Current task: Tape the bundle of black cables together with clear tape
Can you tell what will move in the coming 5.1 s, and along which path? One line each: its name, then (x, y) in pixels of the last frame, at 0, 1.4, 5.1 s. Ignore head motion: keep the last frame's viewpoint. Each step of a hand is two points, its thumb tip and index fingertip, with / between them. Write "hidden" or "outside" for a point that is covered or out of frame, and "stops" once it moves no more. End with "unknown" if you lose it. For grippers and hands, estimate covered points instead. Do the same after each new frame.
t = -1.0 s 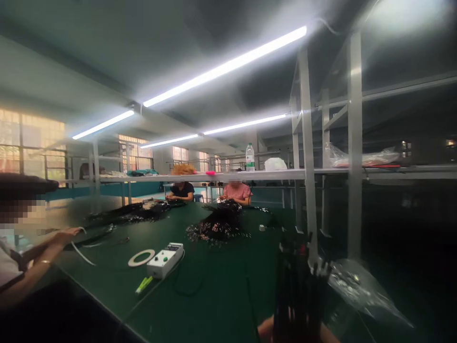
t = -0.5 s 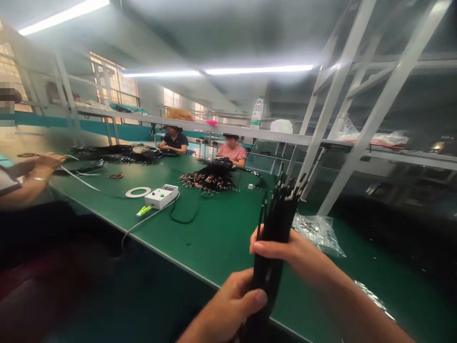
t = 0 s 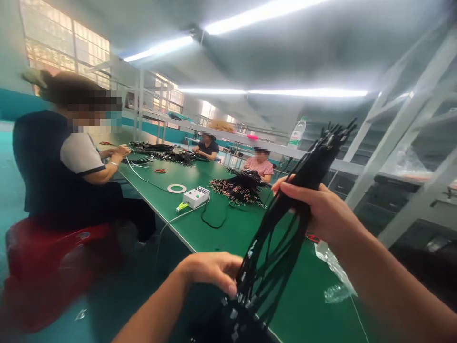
bundle of black cables: (273, 252) (253, 222) (259, 227)
left hand: (248, 290)/(254, 284) (224, 230)/(228, 232) (244, 228)/(247, 230)

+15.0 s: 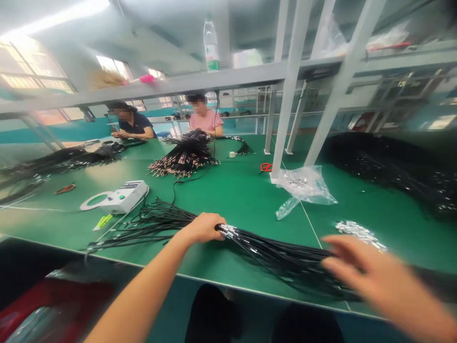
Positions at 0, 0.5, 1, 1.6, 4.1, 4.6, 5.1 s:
bundle of black cables: (253, 248) (260, 232) (263, 235) (262, 233) hidden hidden hidden
roll of clear tape: hidden hidden hidden hidden hidden (237, 52) (248, 204)
left hand: (222, 239)/(225, 234) (241, 226)/(242, 228) (255, 233)/(255, 233) (252, 225)/(252, 225) (239, 50)/(229, 50) (241, 48)/(231, 41) (247, 224)/(239, 186)
right hand: (328, 263)/(320, 238) (269, 234)/(274, 240) (268, 232)/(275, 238) (271, 236)/(272, 236) unknown

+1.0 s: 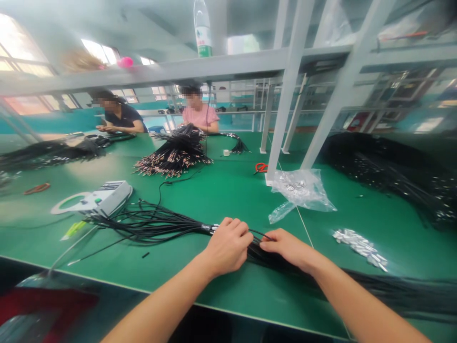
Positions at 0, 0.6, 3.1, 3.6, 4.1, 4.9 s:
bundle of black cables: (256, 248) (254, 246) hidden hidden hidden (229, 254)
roll of clear tape: hidden hidden hidden (228, 31) (236, 226) (218, 318)
left hand: (247, 246)/(247, 246) (243, 236)/(243, 237) (233, 35)/(222, 34) (233, 26)/(221, 18) (234, 253)/(226, 199) (215, 340)/(226, 288)

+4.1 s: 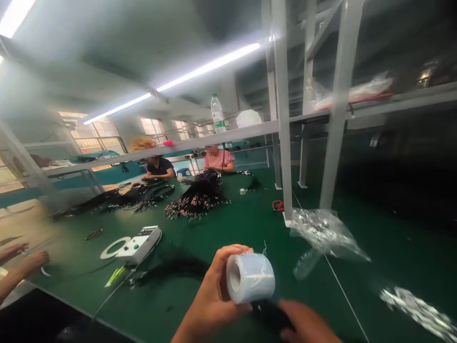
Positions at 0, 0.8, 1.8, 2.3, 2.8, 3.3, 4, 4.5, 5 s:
bundle of black cables: hidden (248, 309) (268, 301) (263, 297) (280, 328) (302, 322) (291, 327) (286, 333) outside
roll of clear tape: (251, 278) outside outside (271, 338) outside outside (286, 299) (295, 307) (306, 319)
left hand: (251, 307)/(241, 250) outside outside/(266, 332) (281, 320)/(272, 328) outside outside (278, 336)/(274, 315) unknown

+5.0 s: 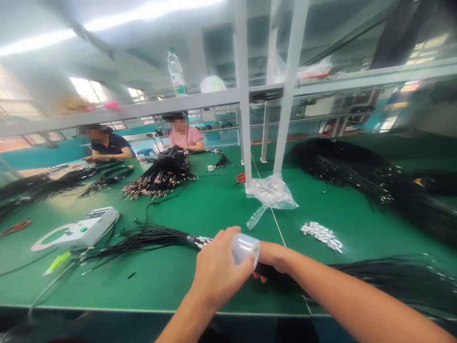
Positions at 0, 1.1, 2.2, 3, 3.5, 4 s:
bundle of black cables: (258, 267) (236, 268) (241, 258) (240, 243) (243, 243) (239, 243)
roll of clear tape: (245, 251) (237, 250) (234, 293) (227, 277) (224, 281) (223, 283)
left hand: (249, 254)/(241, 229) (219, 271)/(221, 275) (234, 317)/(223, 277) (232, 280)/(222, 265) (240, 257)/(246, 257) (238, 259)/(239, 266)
right hand: (242, 258)/(243, 267) (245, 279)/(248, 282) (253, 264)/(252, 269) (240, 243)/(251, 252) (243, 231)/(247, 250) (240, 249)/(242, 246)

